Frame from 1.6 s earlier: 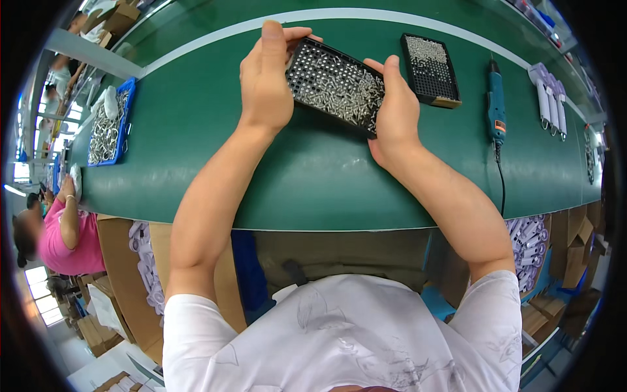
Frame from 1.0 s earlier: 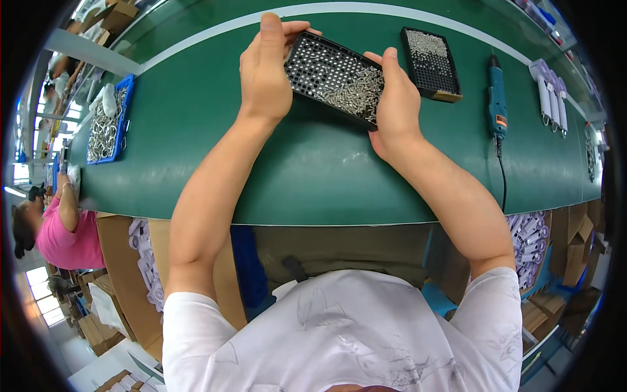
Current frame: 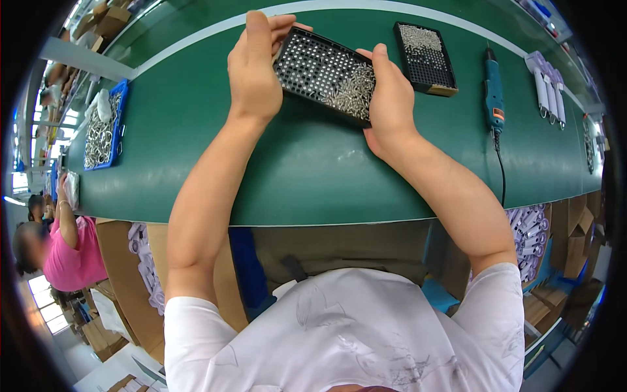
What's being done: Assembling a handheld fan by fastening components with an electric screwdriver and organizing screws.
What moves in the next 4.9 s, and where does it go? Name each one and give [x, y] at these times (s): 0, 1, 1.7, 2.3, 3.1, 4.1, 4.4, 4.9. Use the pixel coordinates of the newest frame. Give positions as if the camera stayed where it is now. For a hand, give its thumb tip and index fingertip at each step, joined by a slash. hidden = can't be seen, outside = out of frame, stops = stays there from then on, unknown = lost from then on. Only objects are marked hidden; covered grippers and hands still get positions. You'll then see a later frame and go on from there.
left hand: [246, 14]/[294, 20] [240, 16]/[291, 17] [249, 13]/[296, 19] [249, 16]/[294, 22] [305, 117]/[314, 41] [313, 118]/[315, 60] stops
right hand: [379, 47]/[356, 52] [380, 50]/[353, 56] [383, 47]/[354, 52] [384, 43]/[352, 52] [378, 48]/[360, 53] [349, 68]/[329, 43] [351, 66]/[334, 40] [359, 70]/[338, 54]

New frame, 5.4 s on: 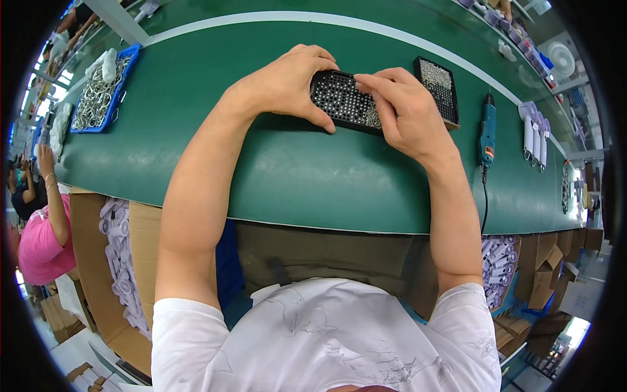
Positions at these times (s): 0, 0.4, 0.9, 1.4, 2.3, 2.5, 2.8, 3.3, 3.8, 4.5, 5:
right hand: [380, 92]/[368, 79] [378, 109]/[359, 97] [388, 111]/[369, 102] [393, 101]/[374, 92] [385, 109]/[361, 102] [392, 104]/[371, 99] [387, 96]/[369, 86] [392, 93]/[381, 80] [386, 95]/[373, 85] [391, 90]/[379, 76] [432, 72]/[424, 57]

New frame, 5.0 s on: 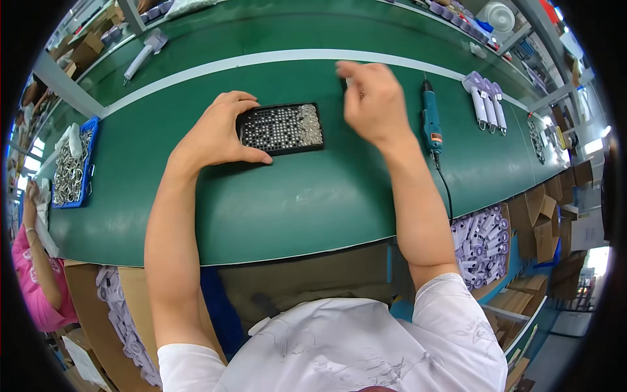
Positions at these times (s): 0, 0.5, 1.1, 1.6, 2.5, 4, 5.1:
black perforated screw tray: [281, 128] [242, 91] [254, 81] [243, 90] stops
black perforated screw tray: [361, 91] [362, 91] [312, 100] [327, 98] [318, 118] [321, 114] [308, 141]
lavender handheld fan: [146, 54] [146, 54] [146, 54] [146, 54] [146, 54] [140, 82] [121, 144]
left hand: [262, 161]/[257, 105] [251, 116]/[215, 102] [247, 87]/[252, 74] [269, 108]/[270, 105] [263, 106]/[266, 103] [140, 97]/[127, 100] [237, 99]/[225, 85]
right hand: [355, 81]/[343, 69] [339, 108]/[384, 83] [318, 130]/[329, 71] [333, 127]/[346, 72] [328, 143]/[338, 84] [326, 156]/[333, 89] [323, 165]/[320, 100]

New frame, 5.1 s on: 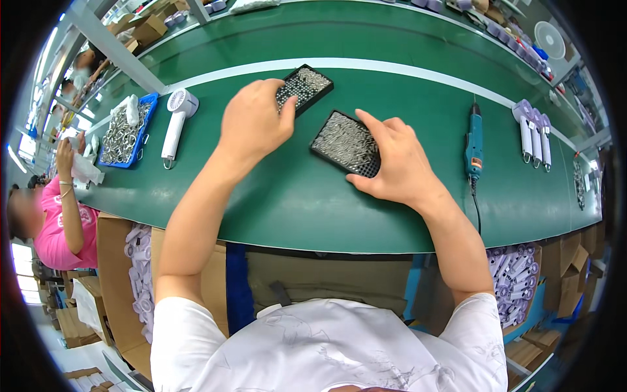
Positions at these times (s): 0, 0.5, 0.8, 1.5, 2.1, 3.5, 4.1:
black perforated screw tray: [348, 146] [362, 143] [372, 144] [382, 150] [391, 149] [379, 166] [384, 163]
left hand: [290, 98]/[280, 84] [313, 118]/[312, 115] [320, 124]/[319, 120] stops
right hand: [362, 172]/[366, 109] [369, 171]/[378, 106] [379, 171]/[391, 107] [388, 175]/[410, 120] [391, 178]/[413, 124] [379, 192]/[406, 137] [379, 195]/[407, 140]

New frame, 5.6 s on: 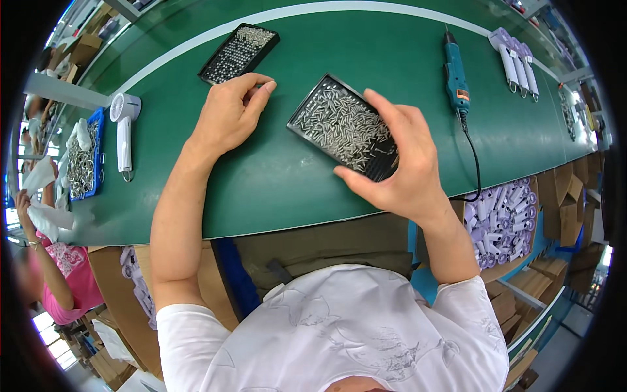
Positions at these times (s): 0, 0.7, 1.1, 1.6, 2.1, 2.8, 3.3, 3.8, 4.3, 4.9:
black perforated screw tray: [345, 128] [351, 133] [352, 132] [349, 126] [348, 125] [340, 134] [335, 139] [336, 137] [349, 139] [343, 140]
left hand: [270, 87]/[269, 81] [270, 87]/[268, 82] [272, 87]/[269, 83] [271, 86]/[268, 82] [271, 87]/[268, 83] [274, 92]/[272, 78] [308, 175]/[318, 76] [307, 170]/[314, 71] [330, 182]/[320, 67] [331, 183]/[315, 65]
right hand: [352, 167]/[372, 94] [359, 163]/[376, 92] [362, 160]/[380, 91] [355, 163]/[378, 91] [355, 163]/[375, 91] [350, 170]/[365, 95] [348, 175]/[355, 101] [349, 172]/[359, 98] [431, 118]/[387, 95] [422, 114]/[379, 93]

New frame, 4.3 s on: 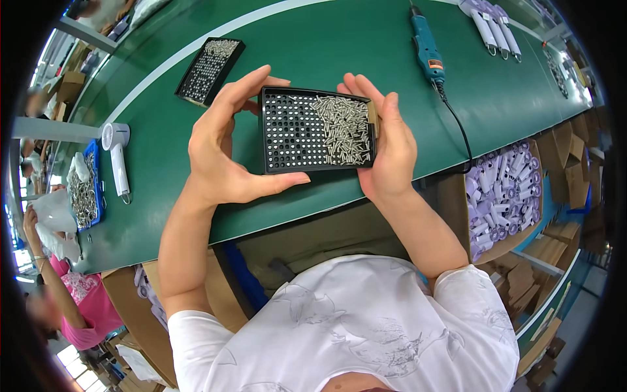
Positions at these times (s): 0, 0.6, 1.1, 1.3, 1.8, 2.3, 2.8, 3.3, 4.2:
black perforated screw tray: [317, 129] [312, 131] [310, 133] [313, 124] [314, 123] [311, 93] [293, 83] [294, 84] [313, 89]
left hand: [305, 174]/[271, 66] [305, 175]/[265, 65] [300, 177]/[264, 67] [299, 169]/[265, 66] [303, 168]/[270, 72] [301, 126]/[261, 67] [300, 117]/[251, 68] [304, 125]/[251, 70] [317, 137]/[276, 77]

